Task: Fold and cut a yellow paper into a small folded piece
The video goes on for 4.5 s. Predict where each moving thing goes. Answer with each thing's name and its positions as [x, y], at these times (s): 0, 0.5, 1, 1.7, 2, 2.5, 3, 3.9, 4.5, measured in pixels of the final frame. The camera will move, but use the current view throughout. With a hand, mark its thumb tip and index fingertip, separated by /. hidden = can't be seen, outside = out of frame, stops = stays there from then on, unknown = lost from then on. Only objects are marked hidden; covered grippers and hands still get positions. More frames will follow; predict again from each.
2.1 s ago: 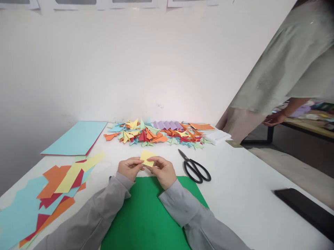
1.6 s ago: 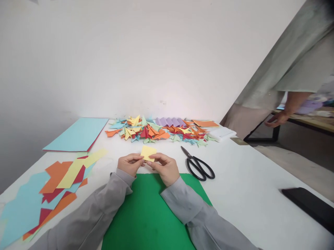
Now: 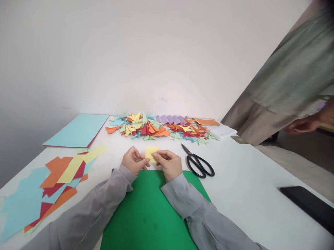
left hand: [152, 159]/[139, 157] [153, 159]/[143, 159] [150, 154]/[148, 158] [154, 159]/[153, 160] [154, 158]/[152, 160] [154, 159]/[150, 163] [154, 163]/[153, 163] [155, 161]/[152, 165] [149, 167]/[152, 165]

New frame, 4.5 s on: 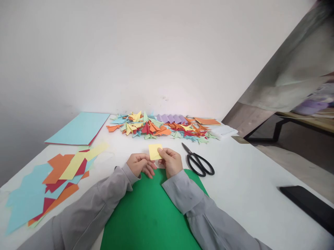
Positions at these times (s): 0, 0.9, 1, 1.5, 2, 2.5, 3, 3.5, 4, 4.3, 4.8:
left hand: [150, 164]/[153, 163] [156, 158]/[153, 164] stops
right hand: [158, 148]/[158, 154] [154, 150]/[154, 157] [155, 149]/[155, 157] [152, 152]/[158, 161] [151, 152]/[155, 162] [151, 151]/[154, 159] [152, 151]/[156, 164] [150, 153]/[153, 169] [154, 150]/[157, 165] [156, 148]/[160, 165] [156, 148]/[159, 163]

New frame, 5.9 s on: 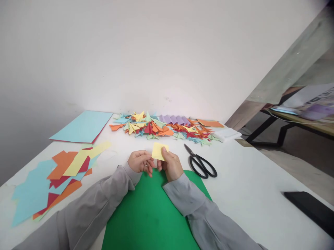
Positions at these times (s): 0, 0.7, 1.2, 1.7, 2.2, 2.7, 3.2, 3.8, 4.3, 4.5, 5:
small folded yellow paper: [160, 151] [160, 152] [157, 156] [155, 157] [153, 160] [152, 161] [152, 160] [154, 158] [154, 159] [153, 161] [151, 163]
left hand: [153, 157]/[152, 160] [155, 154]/[153, 158] [154, 153]/[150, 157] [151, 151]/[148, 154] [151, 151]/[151, 154] [150, 149]/[149, 157] [150, 147]/[149, 157] [153, 152]/[151, 162] [152, 151]/[151, 160] [152, 149]/[149, 160] [149, 152]/[147, 161]
right hand: [162, 147]/[157, 159] [161, 147]/[157, 160] [152, 156]/[154, 161] [151, 158]/[151, 165] [146, 161]/[148, 169] [144, 163]/[148, 172] [142, 165]/[145, 168] [145, 160]/[146, 171] [143, 162]/[146, 174] [142, 164]/[145, 175] [141, 167]/[144, 180]

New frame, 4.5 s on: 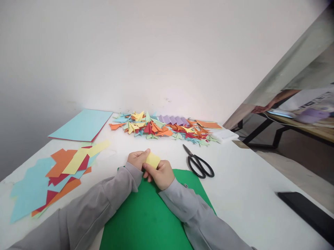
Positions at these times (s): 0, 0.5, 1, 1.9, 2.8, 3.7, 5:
small folded yellow paper: [152, 161] [151, 163] [154, 158] [151, 161] [154, 157] [150, 156] [153, 154]
left hand: [152, 150]/[149, 160] [149, 152]/[146, 160] [150, 150]/[150, 159] [147, 146]/[148, 156] [154, 154]/[151, 157] [149, 150]/[146, 150] [152, 159]/[149, 151]
right hand: [142, 163]/[145, 175] [140, 167]/[144, 179] [145, 160]/[146, 171] [141, 165]/[143, 173] [145, 161]/[146, 168] [148, 159]/[150, 168] [152, 154]/[152, 165]

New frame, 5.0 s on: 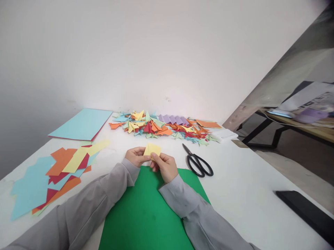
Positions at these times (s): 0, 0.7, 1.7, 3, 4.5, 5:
small folded yellow paper: [152, 152] [149, 153] [149, 154] [149, 160] stops
left hand: [151, 157]/[149, 149] [150, 150]/[148, 147] [151, 150]/[149, 148] [151, 151]/[150, 153] [151, 152]/[150, 153] [150, 149]/[149, 154]
right hand: [152, 152]/[152, 163] [156, 153]/[155, 146] [151, 153]/[151, 152] [147, 157]/[151, 163] stops

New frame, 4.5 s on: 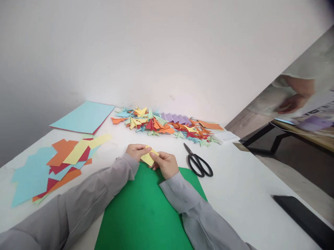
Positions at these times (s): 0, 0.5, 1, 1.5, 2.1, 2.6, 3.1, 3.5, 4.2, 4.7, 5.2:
left hand: [153, 148]/[152, 149] [152, 145]/[150, 150] [148, 140]/[148, 150] [153, 147]/[149, 152] [150, 143]/[144, 154] [153, 148]/[148, 154] [155, 148]/[150, 154] [157, 155]/[147, 157] [154, 146]/[150, 156] [155, 150]/[148, 158] [155, 151]/[148, 156]
right hand: [149, 153]/[151, 160] [149, 153]/[151, 161] [149, 153]/[151, 160] [149, 153]/[151, 160] [147, 155]/[149, 161] [148, 153]/[151, 161] [147, 154]/[153, 162] [146, 158]/[154, 164] [147, 157]/[153, 164] [148, 156]/[152, 169] [147, 156]/[150, 167]

